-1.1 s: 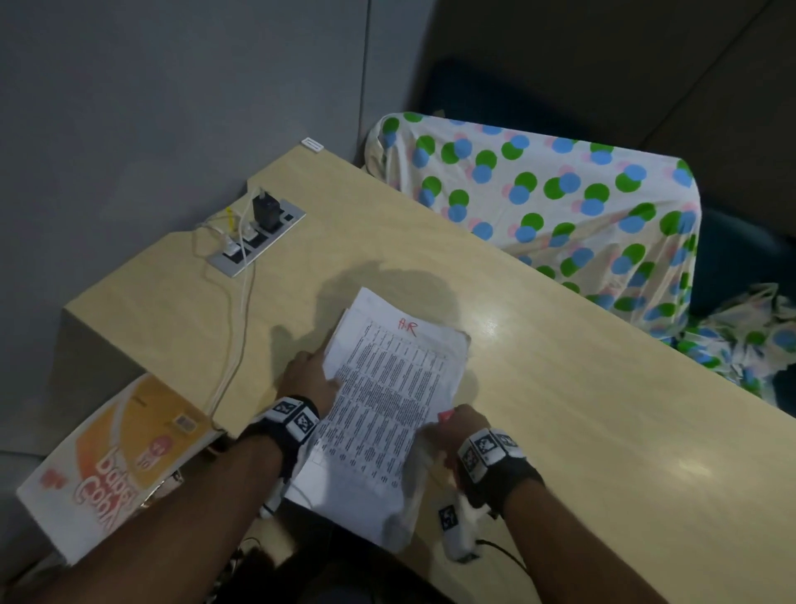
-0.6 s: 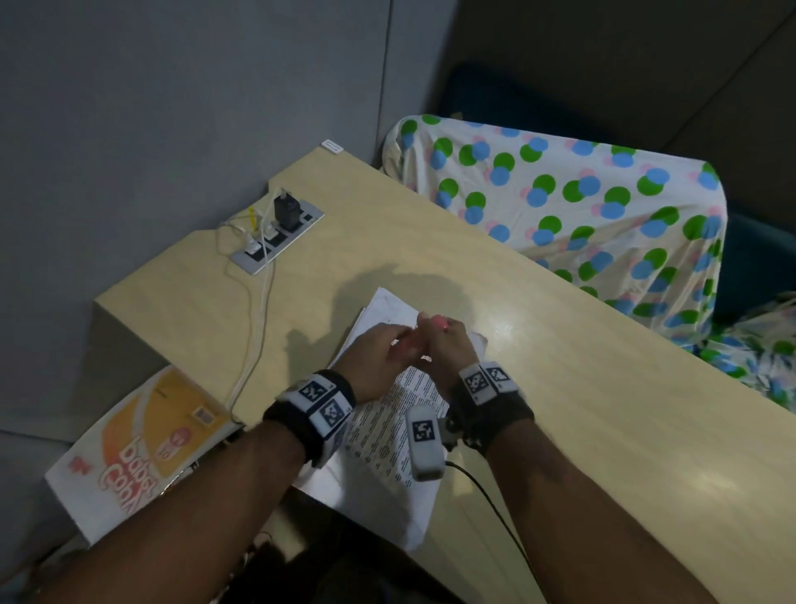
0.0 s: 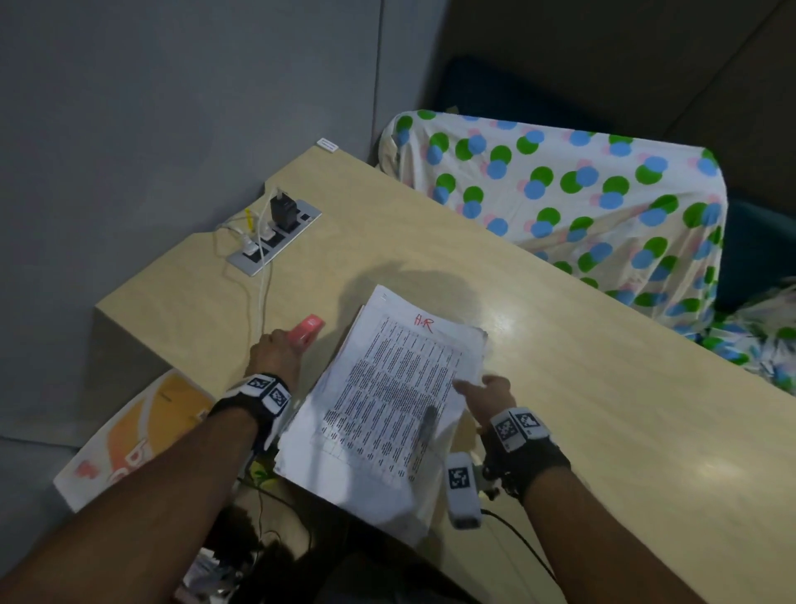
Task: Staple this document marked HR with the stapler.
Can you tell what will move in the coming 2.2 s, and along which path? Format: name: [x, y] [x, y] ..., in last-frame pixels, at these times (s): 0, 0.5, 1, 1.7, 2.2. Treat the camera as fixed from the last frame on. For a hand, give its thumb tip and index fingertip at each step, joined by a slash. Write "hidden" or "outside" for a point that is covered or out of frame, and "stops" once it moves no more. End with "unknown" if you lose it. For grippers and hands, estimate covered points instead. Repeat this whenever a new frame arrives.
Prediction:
printed document marked HR: [384, 406] [396, 410] [416, 408] [385, 378] [385, 383]
left hand: [292, 347]/[281, 344] [359, 368]/[334, 380] [386, 387]/[349, 374] [337, 356]/[335, 319] [342, 357]/[328, 311]
right hand: [451, 382]/[484, 383] [430, 417]/[440, 433] [431, 417]/[461, 430] [414, 399]/[440, 401] [427, 400]/[447, 409]

